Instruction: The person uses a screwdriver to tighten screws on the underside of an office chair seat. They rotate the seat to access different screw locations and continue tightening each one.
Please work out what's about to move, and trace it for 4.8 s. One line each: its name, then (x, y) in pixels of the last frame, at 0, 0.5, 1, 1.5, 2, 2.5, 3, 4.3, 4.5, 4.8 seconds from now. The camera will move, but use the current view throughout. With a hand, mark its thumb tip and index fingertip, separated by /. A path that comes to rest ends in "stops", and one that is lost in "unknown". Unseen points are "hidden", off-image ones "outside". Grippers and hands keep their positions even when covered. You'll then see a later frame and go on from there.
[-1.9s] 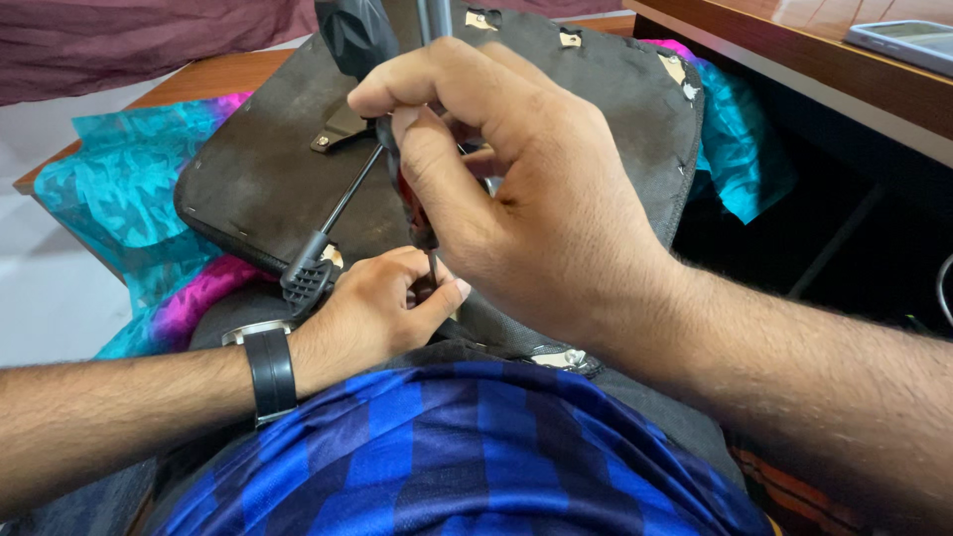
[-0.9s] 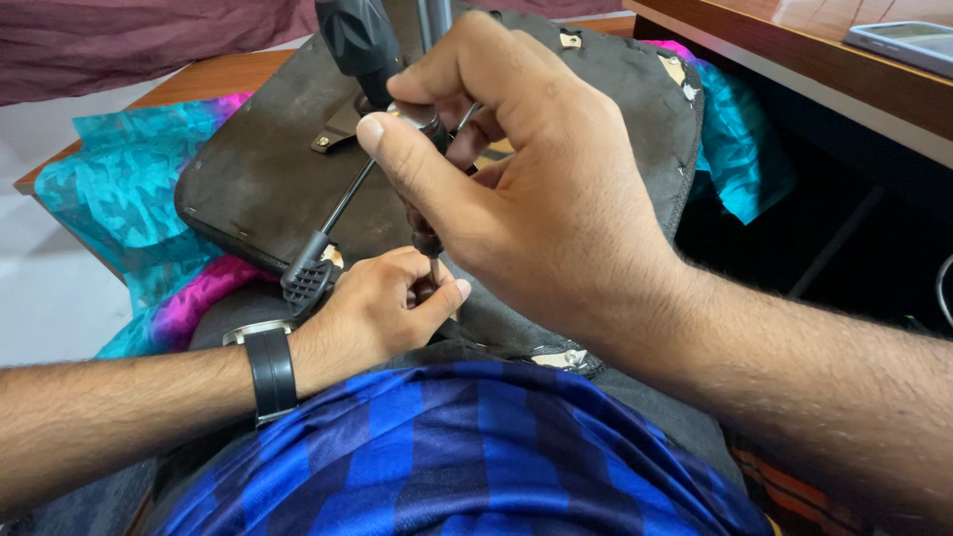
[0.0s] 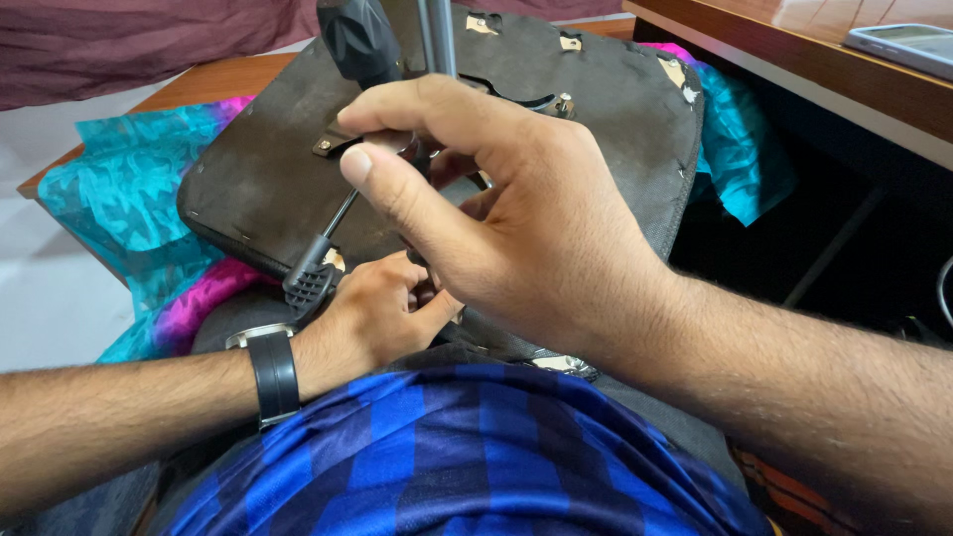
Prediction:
red and black screwdriver: (410, 208) (415, 216) (414, 208) (413, 209) (408, 206) (400, 184) (398, 182) (399, 179) (400, 180) (422, 213)
left hand: (462, 298)/(447, 306) (460, 298)/(443, 309) (462, 295)/(442, 305) (461, 298)/(441, 305) (458, 306)/(437, 301) (459, 298)/(443, 293) (459, 297)/(451, 286) (458, 300)/(448, 296) (462, 298)/(458, 293) (462, 298)/(447, 304)
right hand: (349, 168)/(341, 116) (383, 159)/(371, 108) (405, 135)/(377, 88) (406, 143)/(380, 94) (375, 172)/(349, 119) (367, 185)/(341, 124) (358, 192)/(330, 125) (358, 196)/(330, 121) (354, 199)/(335, 141) (408, 133)/(365, 91)

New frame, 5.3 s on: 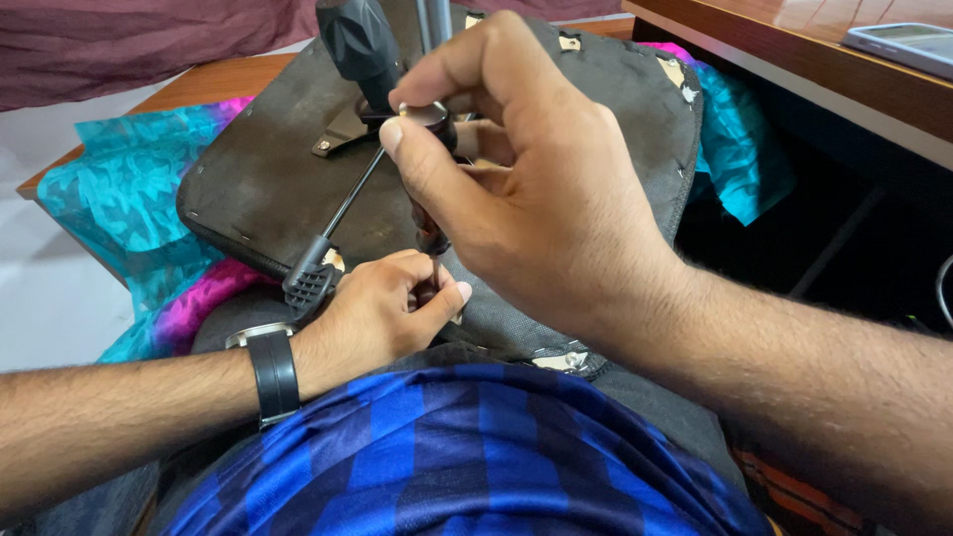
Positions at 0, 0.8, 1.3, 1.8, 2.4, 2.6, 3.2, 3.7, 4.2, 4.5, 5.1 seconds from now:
right hand: (396, 131)/(421, 93) (365, 158)/(355, 110) (366, 161)/(362, 115) (404, 134)/(395, 81) (387, 152)/(375, 106) (367, 155)/(385, 114) (369, 162)/(389, 123) (399, 122)/(376, 71) (383, 143)/(379, 120) (386, 152)/(380, 118) (369, 170)/(378, 137)

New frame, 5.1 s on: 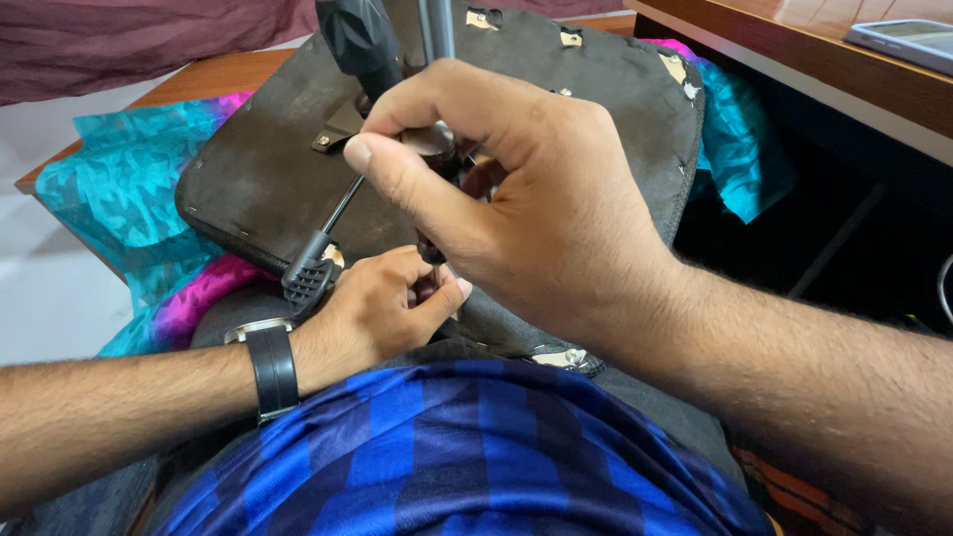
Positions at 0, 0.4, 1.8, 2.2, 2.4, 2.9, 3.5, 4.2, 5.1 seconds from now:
red and black screwdriver: (429, 216) (426, 208) (419, 185) (408, 183) (433, 191) (415, 182) (443, 171) (396, 172) (401, 177)
left hand: (464, 292)/(443, 305) (464, 291)/(442, 305) (460, 295)/(447, 290) (458, 296)/(446, 291) (458, 297)/(442, 293) (458, 294)/(457, 276) (461, 293)/(460, 286) (454, 290)/(448, 285) (456, 288)/(448, 279)
right hand: (368, 165)/(377, 132) (384, 146)/(430, 86) (404, 155)/(363, 123) (369, 187)/(338, 139) (356, 197)/(365, 172) (345, 168)/(362, 158) (375, 160)/(379, 99) (352, 176)/(335, 121) (345, 164)/(361, 69)

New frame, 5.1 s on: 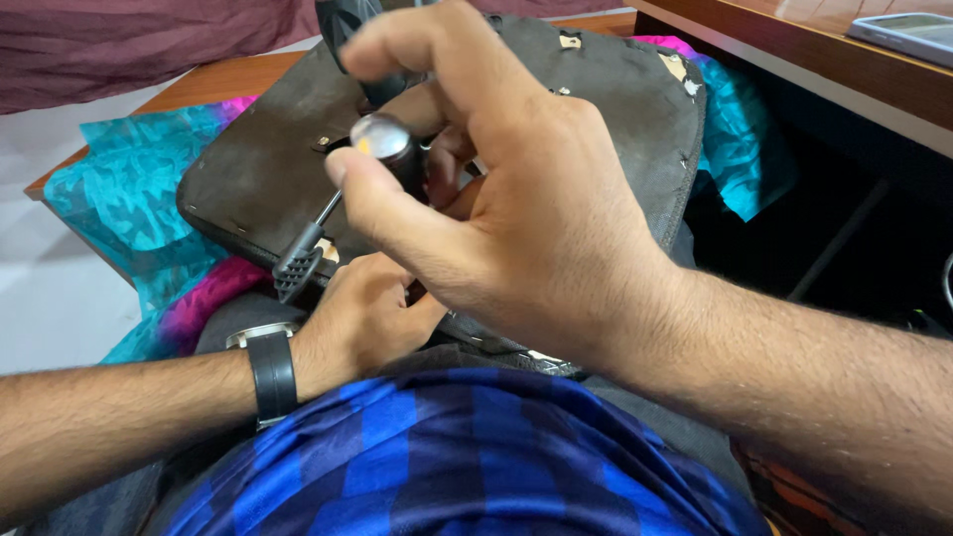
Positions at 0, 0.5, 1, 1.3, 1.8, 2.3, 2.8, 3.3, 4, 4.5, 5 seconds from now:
red and black screwdriver: (399, 179) (412, 183) (410, 188) (400, 179) (364, 174) (394, 174) (390, 178) (444, 203) (390, 174) (389, 143) (410, 147)
left hand: (456, 289)/(449, 280) (459, 280)/(440, 287) (461, 278)/(439, 286) (456, 276)/(433, 288) (439, 271)/(435, 315) (439, 282)/(427, 303) (443, 279)/(434, 299) (452, 280)/(448, 277) (448, 278)/(433, 290) (452, 299)/(453, 281) (453, 256)/(461, 276)
right hand: (344, 166)/(359, 74) (376, 138)/(372, 82) (388, 127)/(380, 78) (374, 144)/(412, 62) (350, 194)/(385, 110) (365, 192)/(362, 85) (343, 182)/(341, 102) (342, 165)/(364, 166) (335, 159)/(383, 86) (385, 144)/(347, 133) (390, 118)/(397, 104)

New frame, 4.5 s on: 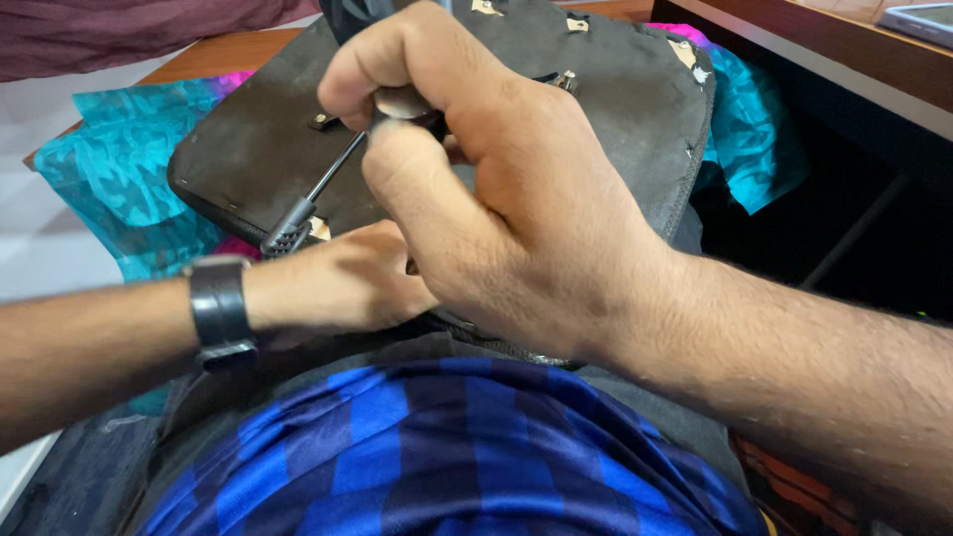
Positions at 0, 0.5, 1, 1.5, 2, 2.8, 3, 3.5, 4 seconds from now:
red and black screwdriver: (405, 127) (426, 131) (446, 135) (478, 183) (507, 208) (505, 263) (493, 228) (491, 230) (612, 150)
left hand: (459, 290)/(460, 272) (463, 246)/(470, 267) (446, 239)/(469, 278) (415, 210)/(455, 250) (420, 211)/(445, 279) (458, 254)/(470, 267) (426, 195)/(448, 207) (416, 140)/(434, 182) (214, 122)/(158, 138)
right hand: (401, 128)/(362, 115) (406, 101)/(412, 87) (403, 134)/(411, 99) (449, 241)/(486, 163) (464, 160)/(527, 203) (517, 262)/(617, 302) (476, 270)/(563, 318) (480, 197)/(476, 248) (570, 160)/(607, 181)

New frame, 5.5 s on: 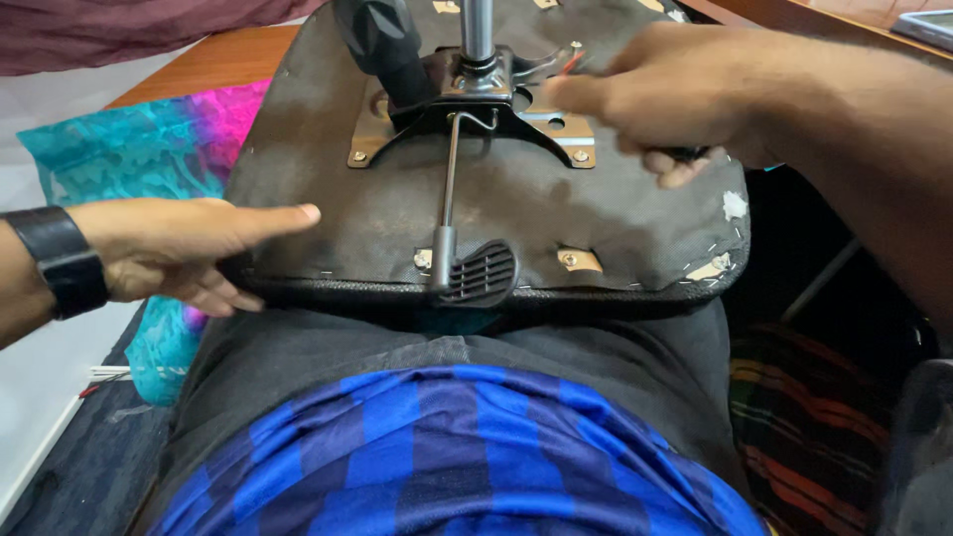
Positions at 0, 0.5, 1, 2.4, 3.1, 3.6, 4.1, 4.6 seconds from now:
red and black screwdriver: (610, 92) (445, 160) (426, 145) (407, 144) (439, 156) (410, 176) (374, 147) (312, 99)
left hand: (294, 218)/(256, 237) (413, 252)/(413, 245) (408, 244)/(428, 241) (418, 252)/(429, 240) (463, 208)/(426, 239) (451, 223)/(428, 241) (440, 246)/(435, 233) (444, 252)/(441, 238)
right hand: (565, 104)/(591, 127) (420, 122)/(481, 100) (402, 91)/(456, 66) (394, 99)/(349, 20) (370, 36)/(363, 76) outside/(383, 35) outside/(328, 80) (199, 63)/(272, 78)

